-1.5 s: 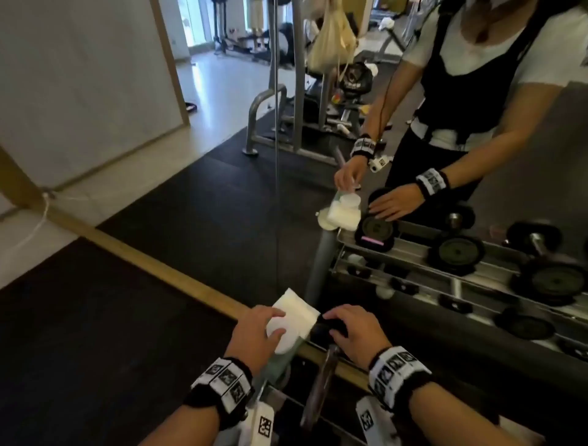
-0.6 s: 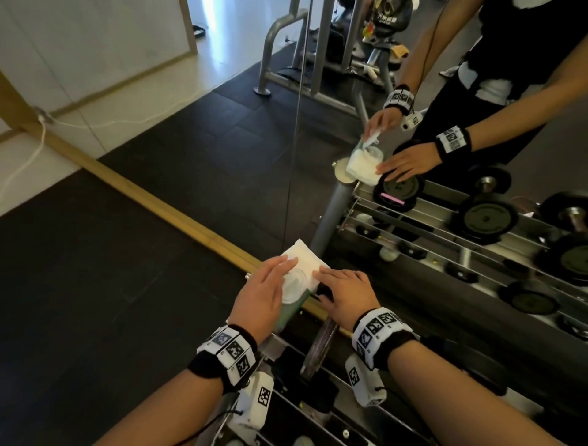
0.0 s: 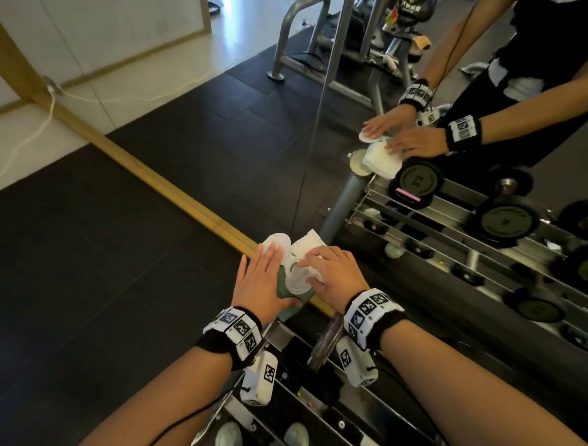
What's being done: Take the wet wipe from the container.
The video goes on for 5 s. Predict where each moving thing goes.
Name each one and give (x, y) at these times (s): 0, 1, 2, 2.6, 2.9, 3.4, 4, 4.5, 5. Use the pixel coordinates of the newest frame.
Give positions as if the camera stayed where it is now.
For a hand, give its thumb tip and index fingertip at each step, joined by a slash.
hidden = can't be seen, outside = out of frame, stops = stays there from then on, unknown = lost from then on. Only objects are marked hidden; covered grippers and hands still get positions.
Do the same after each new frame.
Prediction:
right hand: (308, 280)/(298, 264) (319, 288)/(319, 289) (302, 274)/(308, 280) (302, 277)/(307, 280) (301, 275)/(305, 275) (305, 277)/(305, 278) (306, 277)/(304, 277) (300, 278)/(302, 281) (304, 270)/(301, 273)

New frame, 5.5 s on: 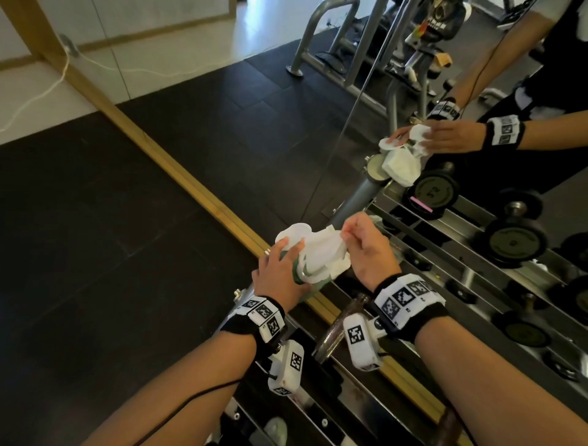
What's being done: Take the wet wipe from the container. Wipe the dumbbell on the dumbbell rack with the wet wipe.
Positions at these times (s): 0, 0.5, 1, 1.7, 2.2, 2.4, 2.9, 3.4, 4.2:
white wet wipe: (324, 248) (337, 241) (323, 245) (365, 229) (408, 266) (417, 287) (420, 322) (415, 320) (364, 348)
left hand: (312, 287)/(299, 243) (317, 276)/(303, 234) (312, 260)/(308, 237) (292, 248)/(295, 216) (359, 243)/(361, 245) (414, 280)/(401, 283) (408, 313)/(408, 306) (407, 332)/(410, 300) (346, 339)/(342, 334)
right hand: (344, 236)/(344, 237) (363, 225)/(363, 224) (325, 257)/(331, 240) (383, 223)/(376, 234) (429, 259)/(425, 268) (434, 284)/(431, 284) (441, 321)/(438, 324) (414, 339)/(418, 311) (370, 345)/(369, 339)

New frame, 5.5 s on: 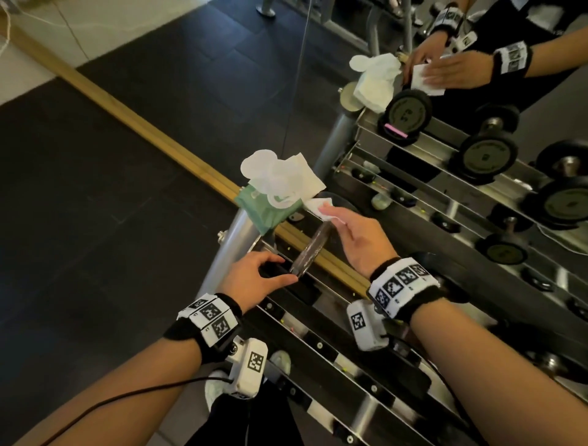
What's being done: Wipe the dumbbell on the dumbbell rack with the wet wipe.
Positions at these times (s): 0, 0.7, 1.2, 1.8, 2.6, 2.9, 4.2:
white wet wipe: (320, 209) (298, 252) (312, 233) (304, 246) (309, 249) hidden (299, 255)
left hand: (294, 279)/(285, 260) (295, 278)/(286, 261) (295, 279)/(277, 252) (295, 279)/(274, 251) (295, 278)/(277, 251) (297, 278)/(274, 249) (296, 279)/(272, 247)
right hand: (334, 220)/(322, 208) (324, 266)/(294, 253) (332, 248)/(302, 232) (320, 266)/(296, 249) (318, 256)/(298, 243) (311, 281)/(285, 268) (312, 285)/(289, 260)

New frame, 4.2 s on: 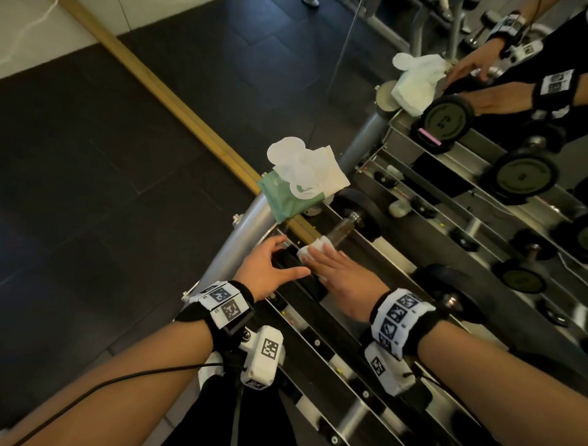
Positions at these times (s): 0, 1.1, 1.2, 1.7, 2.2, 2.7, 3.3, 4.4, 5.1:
white wet wipe: (314, 248) (325, 242) (330, 236) (338, 263) (355, 251) (340, 243) (335, 248) (349, 238) (344, 248)
left hand: (309, 272)/(287, 236) (307, 272)/(290, 238) (307, 272)/(290, 238) (308, 271)/(293, 243) (308, 271)/(298, 246) stops
right hand: (323, 281)/(303, 252) (339, 273)/(324, 232) (342, 258)/(327, 225) (348, 264)/(339, 247) (369, 247)/(366, 236) (331, 256)/(336, 231) (317, 261)/(343, 236) (343, 233)/(353, 233) (343, 250)/(341, 253)

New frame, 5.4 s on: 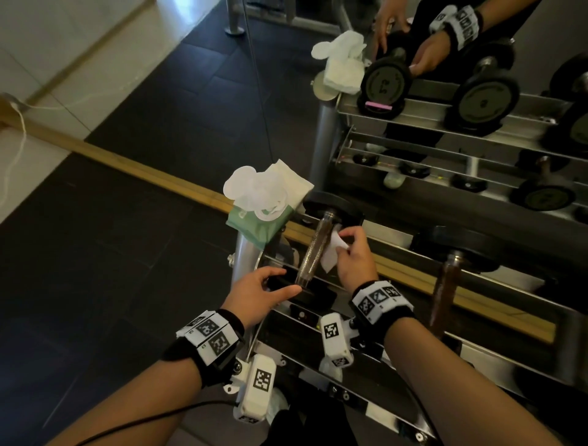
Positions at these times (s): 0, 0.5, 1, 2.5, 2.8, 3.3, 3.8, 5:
white wet wipe: (333, 250) (331, 246) (332, 240) (320, 248) (324, 256) (328, 252) (328, 248) (334, 268)
right hand: (338, 244)/(337, 236) (335, 246)/(335, 247) (339, 244)/(336, 242) (329, 253)/(321, 238) (335, 265)/(325, 242) (329, 265)/(323, 238) (334, 262)/(328, 231) (345, 274)/(328, 254)

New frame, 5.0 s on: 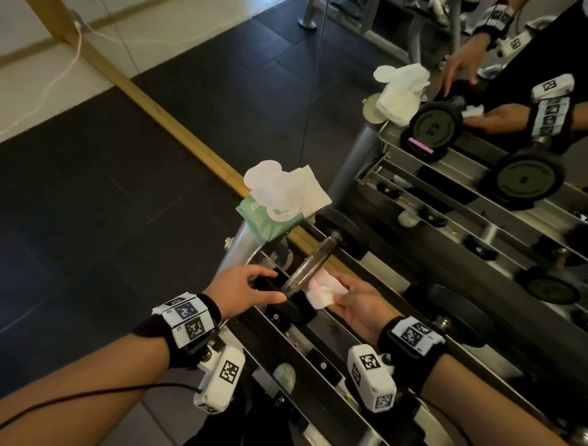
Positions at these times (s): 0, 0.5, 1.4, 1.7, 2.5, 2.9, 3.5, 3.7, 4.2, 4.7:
white wet wipe: (324, 289) (307, 250) (297, 268) (340, 296) (445, 341) (421, 352) (399, 366) (414, 348) stops
left hand: (284, 299)/(280, 275) (284, 298)/(276, 270) (284, 296)/(263, 267) (282, 292)/(270, 272) (393, 404)/(365, 361) (392, 407)/(365, 379) (390, 408)/(370, 380) (389, 409)/(369, 380) (390, 412)/(366, 380) (389, 407)/(367, 381)
right hand: (333, 299)/(323, 273) (325, 270)/(297, 246) (309, 283)/(292, 273) (355, 290)/(339, 282) (465, 343)/(439, 325) (438, 367)/(416, 339) (420, 396)/(387, 372) (439, 369)/(407, 339) (433, 371)/(403, 345) (435, 363)/(407, 339)

